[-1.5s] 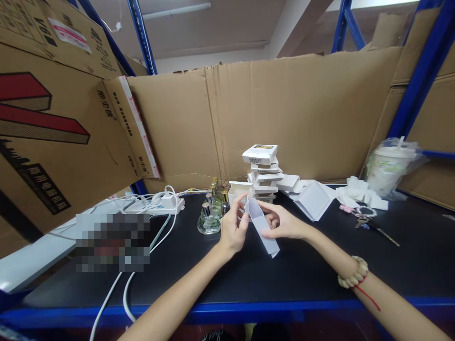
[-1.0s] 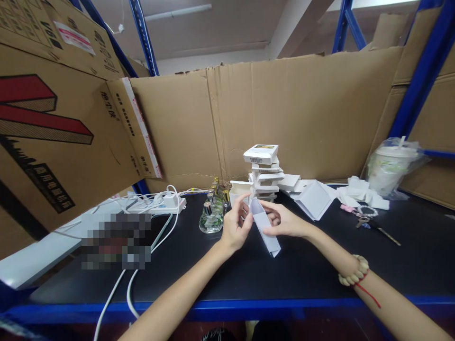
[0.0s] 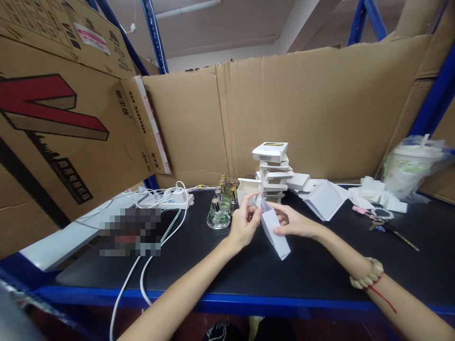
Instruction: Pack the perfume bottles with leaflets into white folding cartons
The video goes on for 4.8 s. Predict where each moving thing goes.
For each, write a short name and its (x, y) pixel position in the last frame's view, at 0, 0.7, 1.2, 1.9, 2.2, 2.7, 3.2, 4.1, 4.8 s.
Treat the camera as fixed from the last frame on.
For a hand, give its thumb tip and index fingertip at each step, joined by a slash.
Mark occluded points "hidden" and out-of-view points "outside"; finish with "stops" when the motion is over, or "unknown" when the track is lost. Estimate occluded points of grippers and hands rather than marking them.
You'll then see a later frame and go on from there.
left hand: (261, 207)/(259, 194) (257, 206)/(259, 194) (275, 231)/(264, 194) (260, 207)/(263, 199) (252, 202)/(255, 210) (250, 201)/(256, 204) (251, 200)/(254, 204) (263, 204)/(257, 218) (259, 203)/(257, 219)
right hand: (270, 233)/(251, 204) (271, 234)/(252, 205) (272, 224)/(255, 199) (269, 239)/(252, 203) (270, 235)/(253, 207) (279, 217)/(254, 209) (278, 227)/(253, 207) (268, 233)/(252, 211) (268, 230)/(254, 216)

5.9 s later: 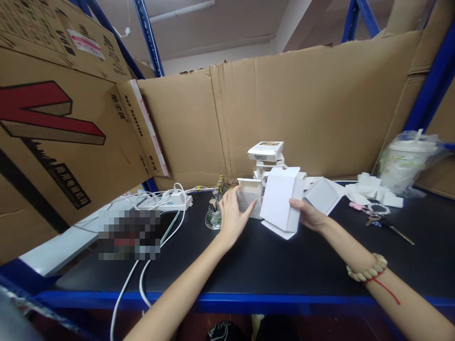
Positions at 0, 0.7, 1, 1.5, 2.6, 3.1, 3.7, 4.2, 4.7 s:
white folded cardboard insert: (282, 201) (299, 188) (305, 187) (293, 187) (285, 192) (266, 195) hidden hidden hidden
white perfume carton with red picture: (250, 197) (265, 206) (264, 205) (265, 205) (267, 213) (266, 215) (267, 210) (277, 217) (310, 209)
left hand: (253, 201)/(242, 187) (259, 209)/(257, 196) (264, 213)/(262, 198) (269, 218)/(263, 209) (273, 223)/(270, 213) (266, 216)/(257, 199) (254, 205)/(257, 202) (247, 207)/(247, 189) (245, 201)/(248, 191)
right hand: (285, 200)/(264, 192) (316, 172)/(277, 170) (324, 169)/(282, 169) (298, 181)/(282, 176) (276, 193)/(291, 171) (266, 205)/(263, 205) (268, 200)/(269, 196) (279, 186)/(267, 195) (296, 182)/(274, 189)

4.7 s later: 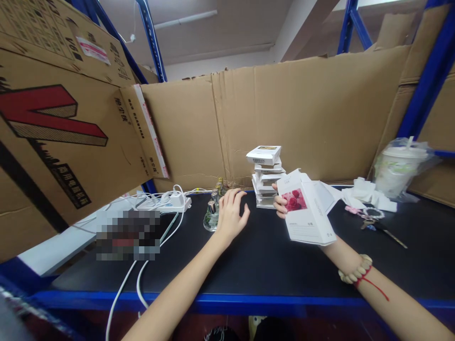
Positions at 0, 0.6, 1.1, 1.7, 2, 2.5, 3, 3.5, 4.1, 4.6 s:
white perfume carton with red picture: (306, 211) (270, 210) (263, 211) (264, 210) (264, 212) (266, 208) (263, 211) (259, 214) stops
glass perfume bottle with gold cap: (232, 203) (232, 203) (232, 203) (233, 205) (233, 205) (243, 209) (230, 190) (251, 199) (259, 204) (260, 212)
left hand: (243, 203)/(246, 194) (219, 189)/(218, 193) (233, 206)/(227, 198) (240, 209)/(232, 205) (243, 210)/(237, 191) (243, 211)/(252, 196) (236, 203)/(228, 192) (248, 210)/(257, 200) (255, 211)/(262, 196) (265, 217)/(262, 212)
right hand: (292, 185)/(271, 192) (276, 193)/(273, 191) (264, 201)/(268, 194) (268, 196)/(267, 197) (261, 208)/(262, 198) (263, 211)/(263, 198) (260, 208)/(259, 196) (255, 217)/(252, 201) (255, 219)/(251, 204) (255, 221)/(251, 208)

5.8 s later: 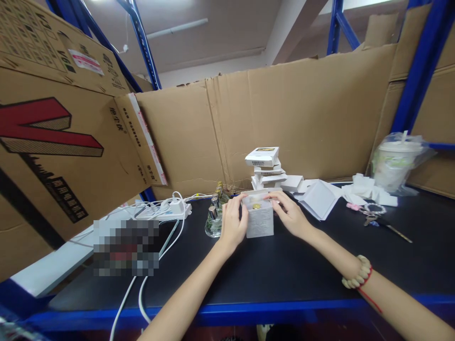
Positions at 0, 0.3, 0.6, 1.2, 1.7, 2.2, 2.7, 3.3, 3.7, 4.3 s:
left hand: (243, 204)/(248, 198) (241, 205)/(249, 204) (247, 207)/(251, 208) (250, 208)/(256, 200) (258, 211)/(260, 208) (257, 210)/(256, 209) (257, 211)/(254, 211) (256, 217)/(257, 211) (254, 217)/(257, 211) (256, 215)/(259, 203)
right hand: (271, 201)/(262, 202) (272, 201)/(264, 199) (270, 201)/(263, 207) (271, 204)/(270, 205) (266, 201)/(268, 184) (266, 201)/(262, 200) stops

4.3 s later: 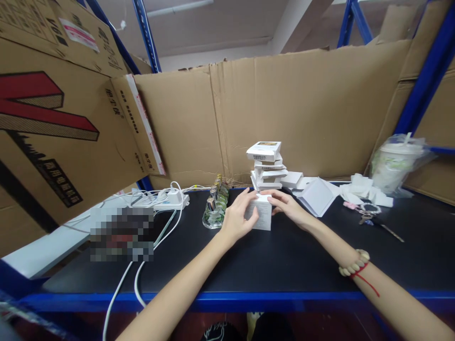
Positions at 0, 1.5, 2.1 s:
white perfume carton with red picture: (260, 211) (249, 198) (249, 185)
left hand: (254, 208)/(258, 197) (243, 206)/(242, 190) (241, 187)/(239, 179)
right hand: (265, 199)/(258, 195) (269, 213)/(260, 218) (283, 192)/(273, 193)

